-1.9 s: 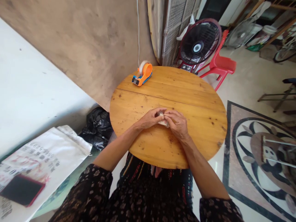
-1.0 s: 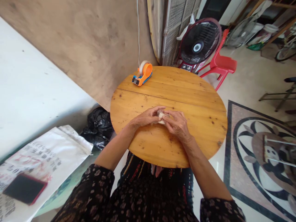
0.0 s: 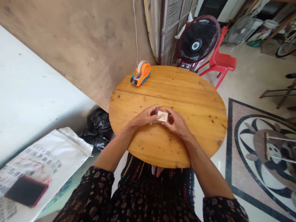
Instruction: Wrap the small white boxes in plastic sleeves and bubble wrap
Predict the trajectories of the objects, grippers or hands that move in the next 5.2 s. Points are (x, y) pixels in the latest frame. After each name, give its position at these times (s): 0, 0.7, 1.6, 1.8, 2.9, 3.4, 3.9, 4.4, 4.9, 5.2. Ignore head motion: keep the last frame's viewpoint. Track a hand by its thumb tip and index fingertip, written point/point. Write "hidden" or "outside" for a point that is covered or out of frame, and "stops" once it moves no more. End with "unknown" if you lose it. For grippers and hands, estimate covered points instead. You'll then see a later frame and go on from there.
bubble wrap sheet: (161, 118) (162, 118) (161, 117) (161, 117) (163, 116) (164, 115) stops
left hand: (161, 117)/(163, 106) (160, 115)/(164, 113) (160, 112)/(160, 106) (161, 112)/(160, 107) (159, 120)/(162, 105) (161, 123)/(162, 105) (162, 121)/(163, 104) stops
right hand: (162, 122)/(164, 109) (164, 120)/(164, 111) (161, 124)/(165, 107) (161, 123)/(164, 108) (166, 120)/(167, 107) (166, 123)/(168, 106) stops

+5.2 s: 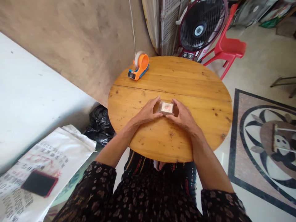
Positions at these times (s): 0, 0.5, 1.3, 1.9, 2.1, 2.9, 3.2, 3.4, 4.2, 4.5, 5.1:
left hand: (162, 115)/(162, 98) (161, 114)/(163, 102) (158, 111)/(159, 113) (156, 112)/(158, 111) (157, 112)/(158, 113) (153, 105)/(155, 106) (159, 114)/(162, 98) (164, 117)/(165, 96) (162, 119)/(171, 99) stops
right hand: (167, 116)/(171, 99) (169, 115)/(171, 101) (174, 114)/(169, 109) (175, 111)/(170, 105) (175, 111)/(170, 106) (175, 107)/(174, 105) (167, 111)/(167, 105) (169, 108)/(168, 105) (169, 109)/(168, 109) (168, 111)/(169, 108) (171, 108)/(170, 110)

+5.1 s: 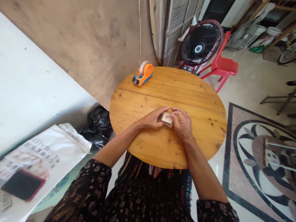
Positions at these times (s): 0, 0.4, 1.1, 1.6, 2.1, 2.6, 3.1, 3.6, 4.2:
bubble wrap sheet: (166, 120) (165, 118) (165, 119) (167, 120) (166, 120) (169, 120) (166, 118) (167, 114) (167, 113)
left hand: (162, 124)/(171, 108) (161, 124)/(171, 108) (163, 123)/(171, 110) (168, 117)/(169, 115) (168, 114)/(167, 114) (170, 121)/(168, 109) (168, 124)/(169, 103) (166, 125)/(165, 101) (162, 110)/(162, 108)
right hand: (171, 115)/(170, 116) (167, 117)/(166, 117) (167, 117)/(166, 117) (170, 113)/(169, 116) (170, 115)/(170, 113) (171, 113)/(170, 114) (169, 111)/(169, 112) (173, 102)/(173, 104) (173, 95)/(174, 96)

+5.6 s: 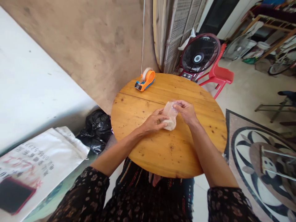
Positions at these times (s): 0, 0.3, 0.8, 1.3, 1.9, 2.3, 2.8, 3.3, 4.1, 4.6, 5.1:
bubble wrap sheet: (170, 115) (171, 114) (170, 115) (171, 116) (174, 116) (175, 117) (173, 116) (169, 115) (168, 116) (166, 116) (167, 126)
left hand: (167, 125)/(169, 120) (168, 129)/(169, 122) (164, 123)/(169, 122) (165, 124)/(170, 122) (165, 124)/(170, 122) (168, 127)/(170, 121) (165, 122)/(165, 115) (154, 114)/(153, 115) (161, 117)/(160, 119) (161, 127)/(164, 121) (167, 142)/(170, 113)
right hand: (173, 106)/(174, 105) (176, 103)/(176, 102) (174, 104)/(174, 101) (180, 108)/(181, 108) (182, 114)/(182, 108) (183, 115)/(185, 108) (179, 116)/(176, 118) (178, 117)/(175, 119) (175, 122)/(177, 126) (171, 126)/(168, 115) (170, 130)/(167, 113)

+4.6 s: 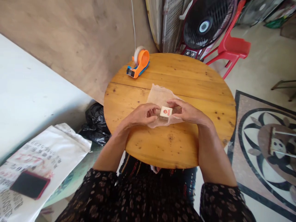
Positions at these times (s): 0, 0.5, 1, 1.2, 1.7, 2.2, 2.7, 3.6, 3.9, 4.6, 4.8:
small white box with red logo: (166, 113) (167, 113) (166, 113) (166, 112) (177, 107) (202, 106) (205, 108) stops
bubble wrap sheet: (163, 105) (165, 116) (165, 114) (164, 116) (166, 113) (166, 119) (165, 119) (163, 112) (164, 116) (165, 113) (165, 113)
left hand: (157, 119)/(161, 111) (166, 134)/(168, 102) (166, 133)/(167, 101) (166, 132)/(166, 101) (165, 132)/(166, 104) (164, 132)/(164, 111) (165, 131)/(160, 114) (164, 131)/(163, 105) (164, 130)/(164, 107) (161, 124)/(163, 104) (161, 127)/(163, 104)
right hand: (170, 116)/(166, 104) (169, 120)/(165, 102) (167, 121)/(165, 106) (166, 120)/(165, 109) (175, 113)/(175, 106) (198, 110)/(203, 102) (185, 129)/(179, 127) (165, 110)/(167, 99) (165, 113)/(167, 100) (168, 118)/(169, 101) (170, 120)/(170, 101)

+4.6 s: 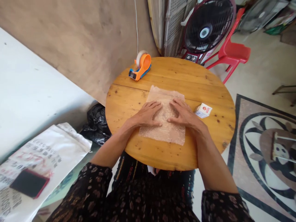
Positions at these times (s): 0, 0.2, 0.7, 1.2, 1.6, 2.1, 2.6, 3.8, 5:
small white box with red logo: (204, 110) (204, 110) (204, 110) (204, 110) (204, 110) (204, 110) (204, 110) (199, 112) (167, 112)
left hand: (161, 126)/(163, 106) (160, 129)/(163, 106) (160, 129)/(163, 109) (160, 128)/(164, 110) (160, 129)/(164, 110) (162, 126)/(166, 111) (164, 133)/(168, 112) (164, 132)/(167, 112) (163, 128)/(166, 104)
right hand: (168, 120)/(169, 103) (170, 122)/(170, 104) (174, 124)/(172, 106) (174, 122)/(172, 107) (175, 122)/(172, 107) (176, 121)/(173, 106) (175, 117)/(174, 102) (195, 121)/(207, 97) (164, 116)/(162, 104)

